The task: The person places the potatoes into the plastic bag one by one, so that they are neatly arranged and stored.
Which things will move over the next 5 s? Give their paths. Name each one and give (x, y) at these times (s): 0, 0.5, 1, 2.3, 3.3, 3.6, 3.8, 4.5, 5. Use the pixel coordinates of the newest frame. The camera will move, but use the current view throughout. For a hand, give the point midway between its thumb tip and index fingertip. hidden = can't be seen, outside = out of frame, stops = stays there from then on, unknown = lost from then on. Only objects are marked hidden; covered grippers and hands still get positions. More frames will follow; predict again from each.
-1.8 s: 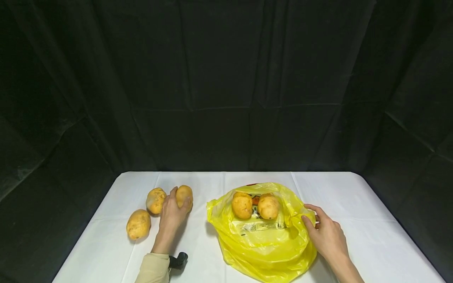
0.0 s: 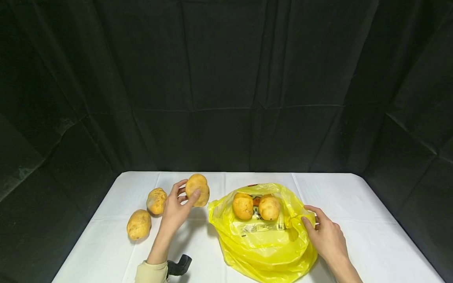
large yellow-brown potato: (197, 190) (202, 194) (207, 199) (228, 211) (244, 224) (249, 227) (253, 229) (263, 232) (271, 233)
left hand: (204, 183) (207, 188) (213, 192) (233, 201) (247, 210) (253, 214) (257, 217) (267, 219) (275, 221)

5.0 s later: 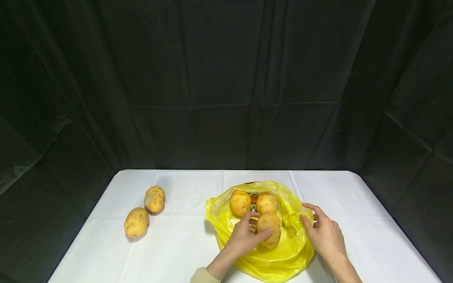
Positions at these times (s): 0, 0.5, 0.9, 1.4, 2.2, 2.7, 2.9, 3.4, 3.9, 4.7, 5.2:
large yellow-brown potato: (268, 230) (273, 229) (277, 230) (280, 229) stops
left hand: (272, 218) (276, 217) (279, 219) (282, 218) (282, 218) (276, 218) (269, 219) (251, 216) (235, 217) (203, 212) (196, 215)

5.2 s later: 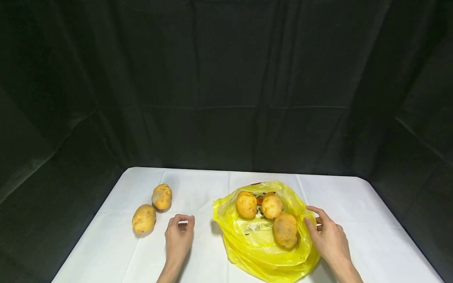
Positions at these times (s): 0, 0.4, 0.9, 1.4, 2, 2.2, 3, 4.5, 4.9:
left hand: (202, 214) (193, 218) (187, 225) (174, 229) (161, 235) (155, 233) (145, 212) (157, 216) (159, 216)

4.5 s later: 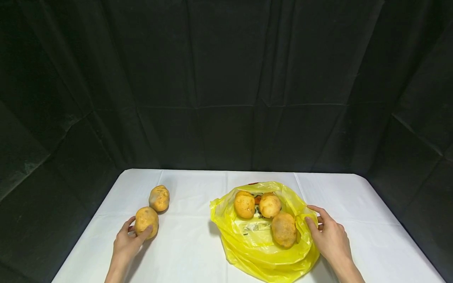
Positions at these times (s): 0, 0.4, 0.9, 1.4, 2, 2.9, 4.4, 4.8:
oval yellow potato: (147, 223) (147, 223) (153, 221) (161, 220) (174, 221) (195, 222) (223, 215) (233, 218)
left hand: (155, 217) (156, 217) (162, 215) (171, 213) (181, 215) (202, 215) (228, 208) (237, 210)

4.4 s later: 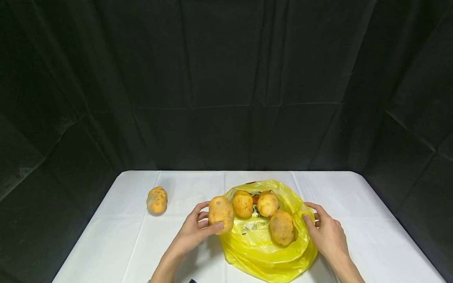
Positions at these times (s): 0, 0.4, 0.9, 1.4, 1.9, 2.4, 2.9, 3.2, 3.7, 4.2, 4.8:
oval yellow potato: (221, 215) (231, 217) (240, 217) (249, 222) (256, 227) (258, 229) stops
left hand: (226, 208) (236, 209) (244, 210) (253, 214) (260, 219) (263, 221) (263, 220) (263, 220) (261, 219) (255, 219) (237, 219)

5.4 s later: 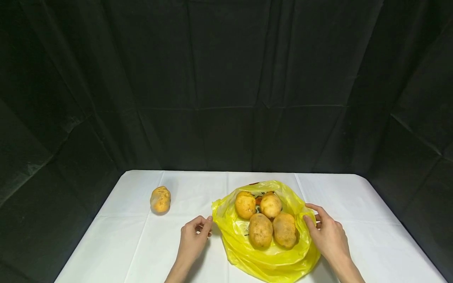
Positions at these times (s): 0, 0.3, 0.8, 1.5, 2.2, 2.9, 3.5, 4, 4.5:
left hand: (221, 219) (211, 222) (200, 222) (187, 220) (167, 210) (163, 199) (164, 196) (164, 194) (168, 195)

